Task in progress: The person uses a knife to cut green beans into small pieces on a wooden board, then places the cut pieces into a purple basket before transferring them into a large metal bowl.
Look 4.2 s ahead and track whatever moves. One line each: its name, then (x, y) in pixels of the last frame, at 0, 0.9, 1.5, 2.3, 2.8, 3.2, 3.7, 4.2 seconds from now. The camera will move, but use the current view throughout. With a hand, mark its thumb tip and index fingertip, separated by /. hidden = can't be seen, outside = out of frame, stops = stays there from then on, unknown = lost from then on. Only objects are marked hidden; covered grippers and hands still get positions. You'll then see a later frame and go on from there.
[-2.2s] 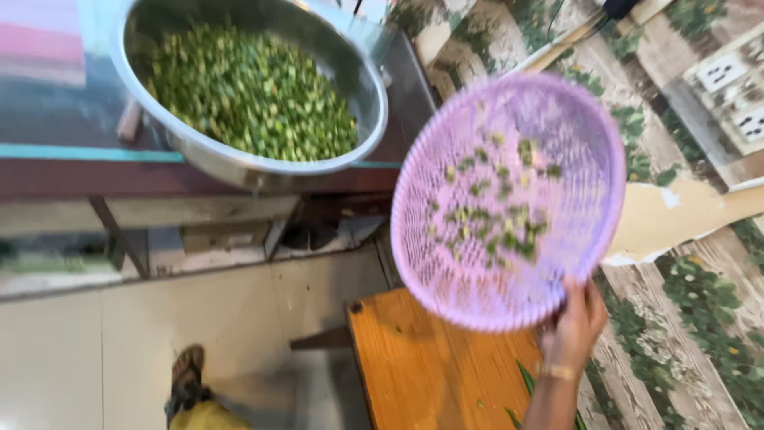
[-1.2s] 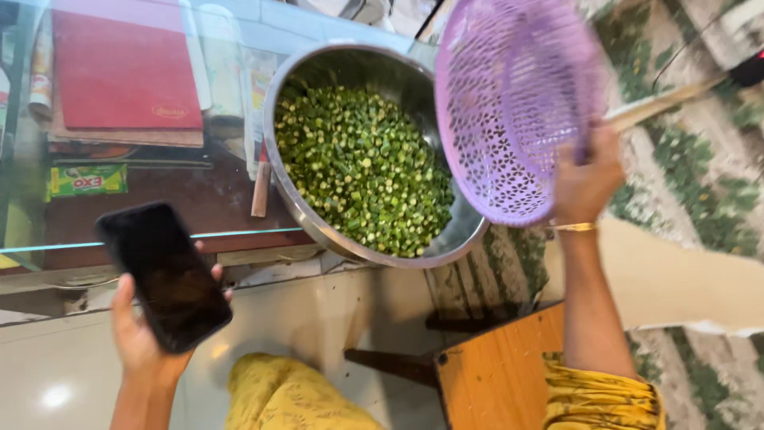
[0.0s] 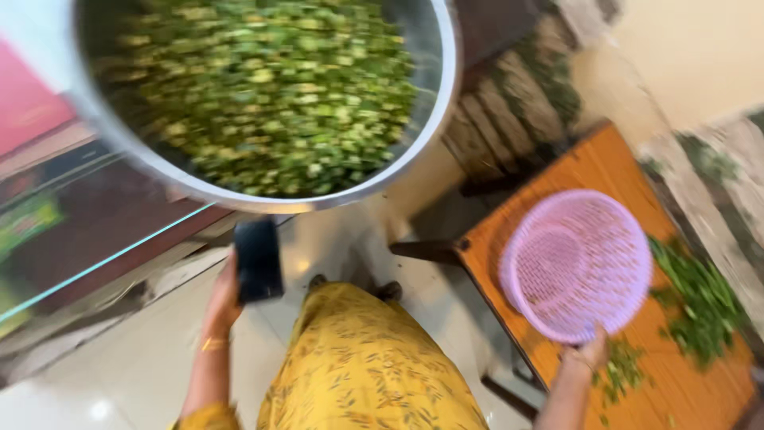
purple plastic basket: (577, 266) (542, 304) (522, 301) (598, 316) stops
small knife with brown handle: hidden outside (634, 335) (643, 361) (632, 354) (613, 380) (585, 421) (592, 352)
long green okra pod: hidden hidden hidden (614, 361) (586, 342) (601, 370) (590, 410) (582, 353)
left hand: (228, 257)/(247, 258) (344, 250)/(341, 247) (465, 317)/(452, 293) (587, 366)/(589, 352) (567, 345)/(579, 334) (591, 355)/(602, 351) (593, 392)/(594, 392) (571, 339)/(573, 331)
right hand: (600, 311)/(593, 303) outside (618, 337)/(617, 348) (620, 367)/(631, 364) (619, 362)/(605, 356) (612, 393)/(592, 400) outside (586, 373)/(572, 371)

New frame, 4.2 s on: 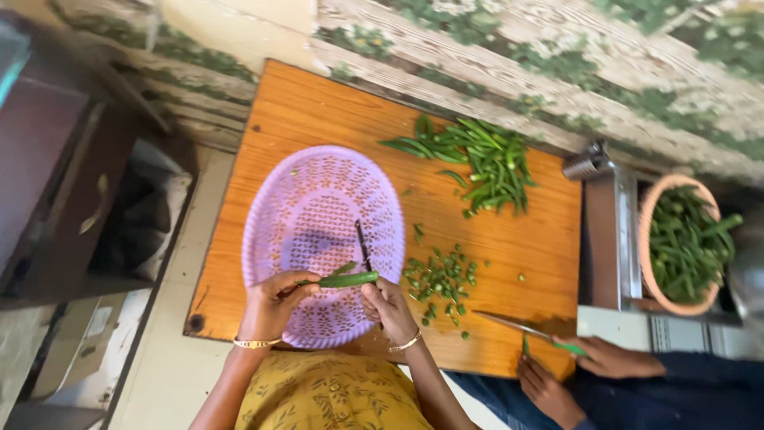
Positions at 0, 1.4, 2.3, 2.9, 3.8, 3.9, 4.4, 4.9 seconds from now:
small knife with brown handle: (365, 260) (352, 251) (341, 251) (425, 257) (434, 273) (423, 275) (418, 284) (434, 305)
long green okra pod: (347, 279) (338, 272) (337, 268) hidden hidden hidden hidden hidden
short green okra pod: (343, 270) hidden hidden hidden (344, 276) (345, 280) (402, 282) (430, 286)
left hand: (315, 289)/(314, 277) (329, 285)/(331, 274) (327, 278)/(326, 271) (355, 272)/(356, 261) (338, 273)/(338, 263) (337, 280)/(336, 274) (390, 286)/(392, 275) (416, 289)/(427, 281)
right hand: (369, 288)/(362, 294) (353, 275)/(351, 293) (351, 273)/(348, 297) (401, 277)/(405, 276) (427, 295)/(415, 301) (419, 293)/(409, 299) (423, 301)/(410, 310) (450, 295)/(430, 311)

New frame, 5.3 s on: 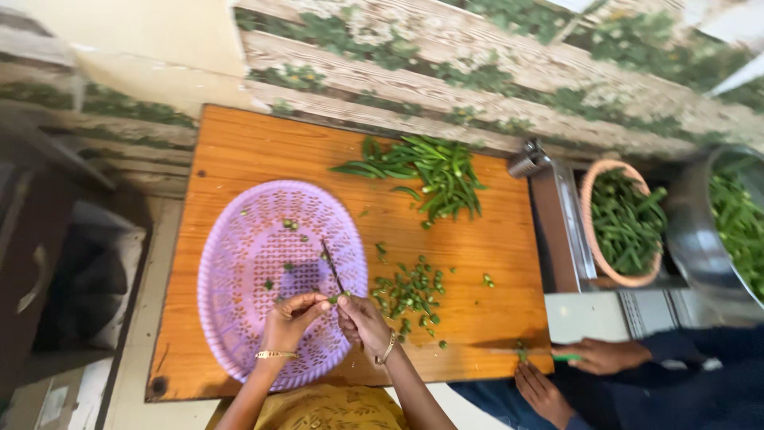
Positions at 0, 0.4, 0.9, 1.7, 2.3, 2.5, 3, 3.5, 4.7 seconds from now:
small knife with brown handle: (334, 277) (307, 278) (315, 286) (487, 170) (440, 253) (434, 273) (415, 295) (332, 282) (308, 282)
short green okra pod: (335, 299) (311, 294) hidden hidden hidden hidden hidden hidden hidden
green okra pod: hidden hidden hidden hidden (417, 270) (415, 285) (403, 289) (328, 302) (306, 303)
left hand: (325, 307)/(325, 300) (300, 305)/(298, 288) (290, 297)/(279, 271) (404, 305)/(415, 292) (410, 265)/(408, 254) (414, 283)/(412, 279) (394, 290)/(398, 279) (318, 314)/(321, 296) (297, 314)/(301, 304)
right hand: (345, 298)/(350, 316) (322, 298)/(333, 321) (339, 286)/(336, 325) (472, 186)/(481, 183) (429, 280)/(433, 268) (436, 292)/(431, 302) (427, 295)/(413, 314) (346, 301)/(349, 322) (314, 310)/(310, 317)

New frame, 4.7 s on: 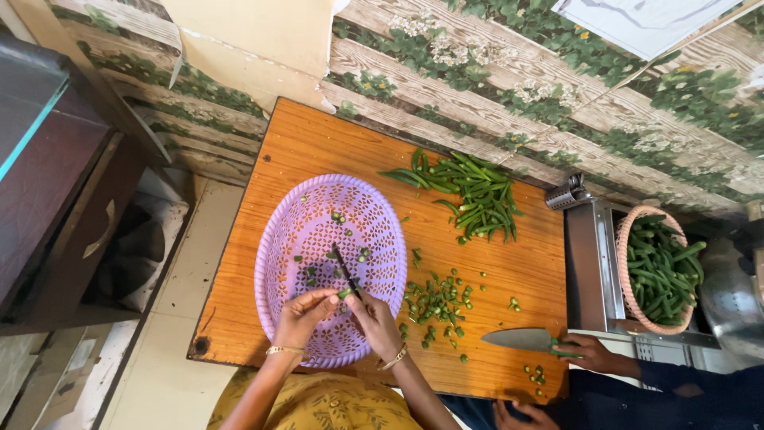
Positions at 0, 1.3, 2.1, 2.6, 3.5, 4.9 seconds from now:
small knife with brown handle: (347, 274) (524, 218) (545, 247) (477, 288) (451, 307) (444, 301)
small bunch of okra pods: hidden hidden (513, 235) (432, 296) (437, 310) (420, 303)
left hand: (333, 303)/(337, 294) (384, 312)/(387, 293) (440, 297)/(443, 285) (426, 303)/(426, 282) (427, 312)/(434, 297) (420, 306)/(423, 294)
right hand: (351, 301)/(344, 308) (505, 232)/(514, 228) (517, 254)/(526, 252) (463, 317)/(462, 311) (462, 316)/(446, 333) (441, 314)/(433, 324)

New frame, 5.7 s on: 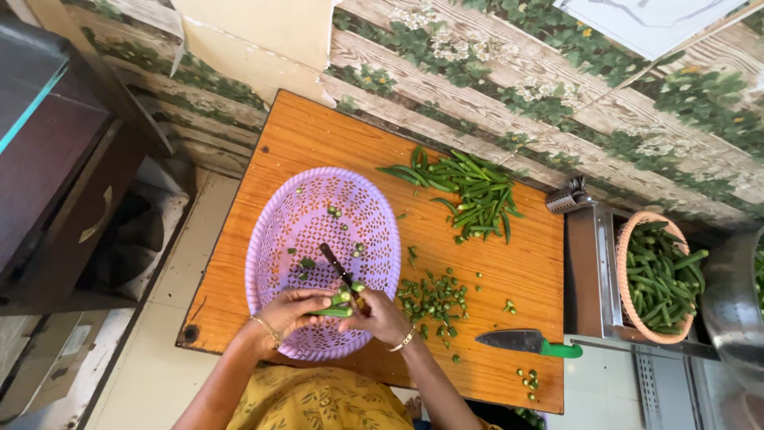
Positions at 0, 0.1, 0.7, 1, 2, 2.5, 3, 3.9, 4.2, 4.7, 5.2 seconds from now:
small knife with brown handle: (341, 275) (338, 277) (339, 270) (344, 272) (344, 262) (340, 267) (347, 239) (346, 270) (459, 257) (495, 256) (532, 255)
small bunch of okra pods: (335, 306) (334, 308) (334, 302) (335, 295) (339, 294) (336, 295) (355, 269) hidden hidden hidden hidden
left hand: (323, 301)/(331, 295) (324, 303)/(331, 297) (324, 299)/(331, 296) (330, 291)/(338, 289) (325, 293)/(336, 285) (321, 295)/(328, 285) (339, 268)/(342, 265) (289, 287)/(293, 282) (372, 318)/(376, 312) (419, 313)/(430, 304) (462, 276)/(460, 252)
right hand: (343, 328)/(345, 304) (340, 330)/(341, 306) (336, 313)/(341, 305) (343, 303)/(339, 309) (337, 307)/(342, 297) (331, 309)/(340, 301) (308, 267)/(312, 268) (353, 286)/(363, 299) (439, 280)/(446, 290) (481, 234)/(500, 239) (504, 274)/(505, 276)

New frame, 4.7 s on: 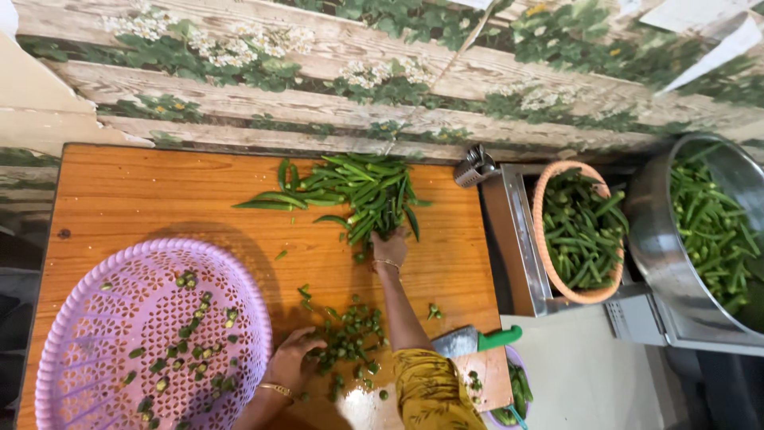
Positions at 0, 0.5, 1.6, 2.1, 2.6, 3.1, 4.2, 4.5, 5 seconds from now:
small knife with brown handle: (372, 269) (410, 255) (354, 328) (362, 327) (344, 346) (284, 321) (168, 361) (171, 344) (182, 337)
small bunch of okra pods: hidden (367, 277) (328, 359) (334, 351) (335, 341) (270, 356) (189, 372) stops
left hand: (314, 357)/(323, 342) (329, 318)/(323, 287) (314, 360)/(318, 348) (311, 355)/(317, 343) (324, 339)/(325, 331) (249, 366)/(253, 352) (171, 391)/(171, 374) stops
right hand: (372, 231)/(394, 228) (384, 289)/(389, 288) (335, 375)/(342, 359) (352, 355)/(352, 353) (359, 336)/(348, 367) (283, 358)/(277, 358) (195, 378)/(212, 398) (183, 390)/(196, 397) (197, 377)/(212, 393)

